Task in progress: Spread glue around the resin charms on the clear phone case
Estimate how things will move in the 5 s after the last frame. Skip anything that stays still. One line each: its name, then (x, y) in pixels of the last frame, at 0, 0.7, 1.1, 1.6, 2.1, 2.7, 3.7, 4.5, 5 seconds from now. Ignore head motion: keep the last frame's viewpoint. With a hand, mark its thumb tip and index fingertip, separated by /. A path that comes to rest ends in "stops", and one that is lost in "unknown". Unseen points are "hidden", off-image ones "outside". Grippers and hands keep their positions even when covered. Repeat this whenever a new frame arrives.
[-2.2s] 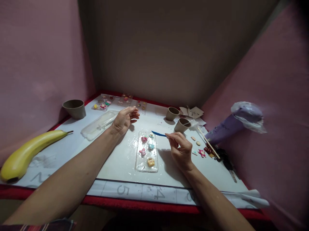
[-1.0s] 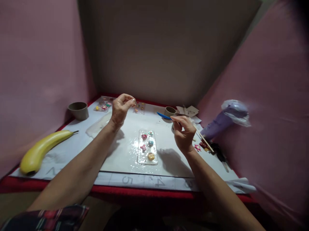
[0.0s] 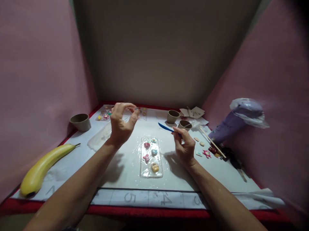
blue plastic spatula: (168, 128) (171, 125) (171, 128) (167, 127) (166, 129) (165, 131) (167, 133) (170, 135) (169, 131)
left hand: (140, 111)/(138, 109) (143, 123)/(143, 121) (144, 124)/(144, 123) (145, 124)/(144, 124) (142, 123)/(142, 124) (142, 123)/(142, 125) (139, 123)/(139, 125) (142, 125)/(142, 127) (142, 127)/(143, 129)
right hand: (175, 134)/(173, 128) (176, 131)/(174, 128) (175, 133)/(174, 127) (173, 132)/(171, 130) (174, 132)/(172, 131) (173, 133)/(173, 132) (174, 133)/(175, 131) (177, 131)/(181, 123) (174, 131)/(176, 131)

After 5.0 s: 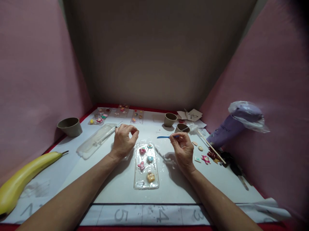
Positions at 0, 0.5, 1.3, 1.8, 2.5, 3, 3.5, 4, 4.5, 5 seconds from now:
left hand: (137, 132)/(137, 135) (137, 132)/(137, 134) (137, 132)/(137, 135) (138, 131)/(137, 134) (137, 131)/(137, 134) (134, 126)/(136, 131) (128, 129)/(131, 121) (131, 130)/(136, 127) (132, 130)/(136, 128) (131, 127)/(133, 122)

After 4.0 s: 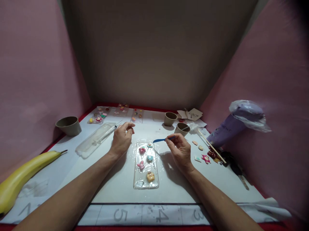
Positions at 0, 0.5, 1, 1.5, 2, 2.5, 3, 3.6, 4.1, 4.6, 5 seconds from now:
left hand: (131, 129)/(135, 126) (132, 129)/(135, 127) (131, 126)/(132, 121) (133, 128)/(131, 119) (136, 130)/(136, 125) (133, 129)/(136, 127) (134, 125)/(136, 126) (131, 127)/(132, 120) (134, 132)/(137, 126) stops

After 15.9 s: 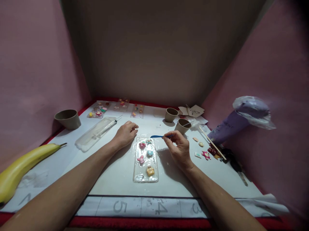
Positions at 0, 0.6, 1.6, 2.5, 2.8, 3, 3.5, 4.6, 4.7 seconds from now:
blue plastic spatula: (159, 137) (159, 136) (155, 139) (156, 139) (155, 140) (154, 141) (154, 143) (157, 140) (157, 139)
right hand: (165, 138)/(165, 137) (165, 138)/(166, 137) (161, 141)/(159, 140) (162, 140)/(160, 140) (162, 141)/(160, 141) (162, 143)/(159, 142) (161, 143)/(159, 143) (163, 141)/(161, 140) (164, 141)/(162, 140)

